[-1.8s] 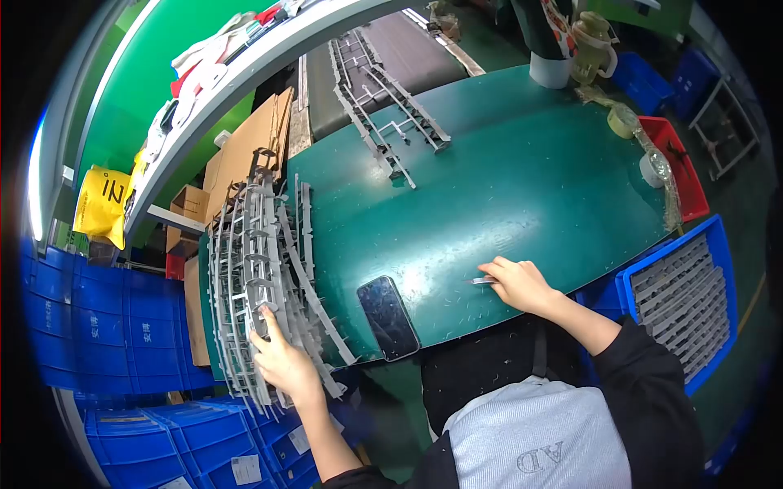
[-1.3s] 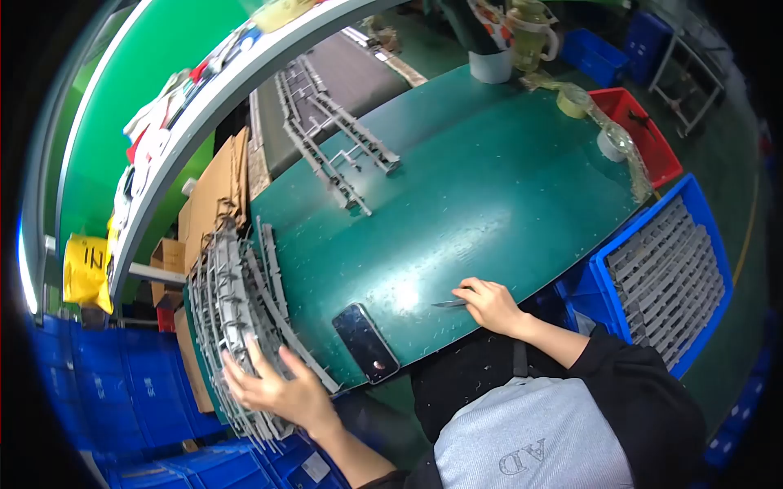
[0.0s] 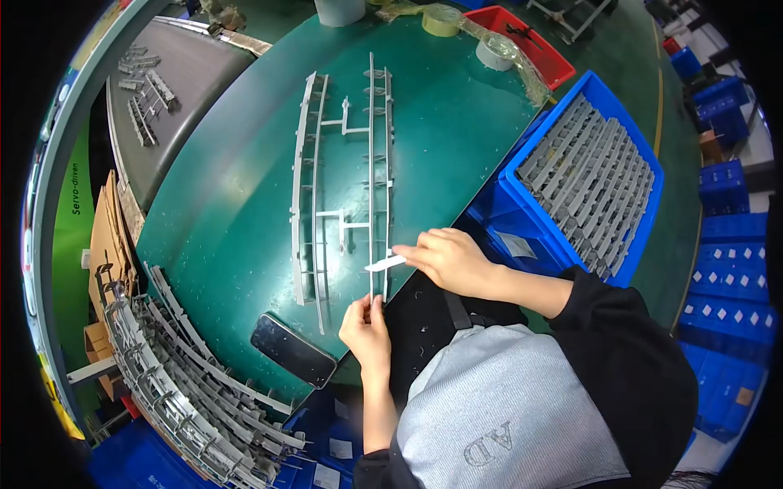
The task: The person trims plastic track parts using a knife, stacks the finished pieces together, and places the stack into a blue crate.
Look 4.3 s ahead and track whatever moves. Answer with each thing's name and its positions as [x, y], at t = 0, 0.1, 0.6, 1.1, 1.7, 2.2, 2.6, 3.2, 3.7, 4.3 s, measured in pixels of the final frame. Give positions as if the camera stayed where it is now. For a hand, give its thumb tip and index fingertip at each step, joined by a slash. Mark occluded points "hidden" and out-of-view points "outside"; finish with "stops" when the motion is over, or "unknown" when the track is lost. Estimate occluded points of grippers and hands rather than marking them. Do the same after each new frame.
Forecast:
small metal trimming knife: [390, 262] [392, 284] [393, 259] [424, 240] [425, 238] [437, 225] [415, 248] [441, 220] [378, 306] [391, 310]
grey plastic track strip: [305, 189] [308, 182] [315, 179] [323, 193] [335, 205] [307, 217] [259, 203] [296, 236] [285, 223] [258, 224]
grey plastic track strip: [383, 177] [387, 174] [390, 172] [398, 174] [387, 169] [375, 185] [351, 144] [371, 203] [351, 171] [357, 157]
left hand: [381, 299]/[376, 294] [374, 299]/[370, 296] [372, 298]/[365, 299] [409, 250]/[400, 245] [413, 266]/[400, 269] [394, 229]/[384, 233] [398, 245]/[391, 259] [310, 266]/[311, 261] [307, 284]/[329, 284] [295, 286]/[316, 297]
right hand: [413, 263]/[401, 251] [414, 274]/[402, 264] [413, 268]/[403, 258] [448, 245]/[440, 231] [449, 237]/[440, 228] [448, 240]/[441, 253] [431, 257]/[429, 257] [456, 231]/[451, 232] [388, 291]/[400, 298] [403, 307]/[412, 318]

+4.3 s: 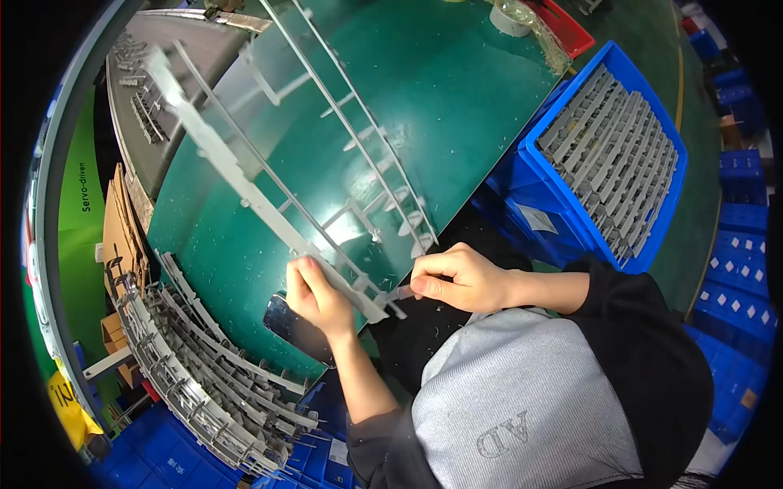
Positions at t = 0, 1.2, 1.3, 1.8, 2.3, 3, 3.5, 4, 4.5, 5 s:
small metal trimming knife: [403, 292] [293, 169] [328, 289] [294, 164] [238, 144] [410, 157] [383, 278] [454, 152] [442, 162] [430, 174]
grey plastic track strip: [261, 205] [282, 216] [289, 218] [298, 237] [305, 230] [307, 198] [341, 185] [389, 200] [394, 177] [413, 203]
grey plastic track strip: [362, 128] [403, 106] [435, 105] [470, 197] [464, 193] [384, 166] [389, 168] [411, 165] [404, 135] [386, 147]
left hand: [301, 268]/[324, 277] [235, 196]/[263, 190] [236, 190]/[266, 184] [246, 193]/[281, 188] [264, 181]/[291, 160] [350, 224]/[327, 196] [338, 215]/[350, 202] [393, 268]/[399, 256] [404, 264]/[405, 250] [396, 255]/[392, 233]
right hand: [415, 288]/[425, 300] [311, 181]/[317, 179] [346, 258]/[342, 253] [374, 103]/[305, 98] [309, 76]/[240, 79] [407, 179]/[393, 169] [380, 262]/[356, 265] [450, 166]/[459, 157] outside [432, 131]/[419, 123]

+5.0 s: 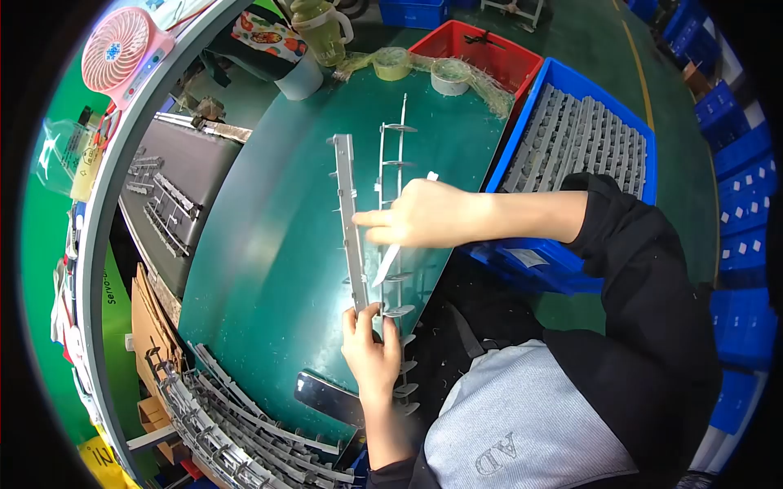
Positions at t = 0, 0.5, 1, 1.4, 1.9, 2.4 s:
small metal trimming knife: [389, 259] [367, 253] [349, 248] [355, 259] [392, 193] [395, 105]
grey plastic track strip: [389, 281] [329, 301] [316, 288] [334, 274] [353, 203] [347, 192]
grey plastic track strip: [354, 244] [379, 235] [351, 271] [345, 271] [361, 200] [359, 188]
left hand: [385, 325]/[377, 309] [330, 307]/[307, 292] [325, 284]/[315, 263] [334, 277]/[329, 273] [359, 199]/[355, 199] [398, 271]/[360, 243]
right hand: [383, 224]/[371, 222] [385, 242]/[384, 241] [348, 276]/[345, 276] [360, 272]/[344, 263] [390, 214]/[374, 210] [382, 115]/[378, 121]

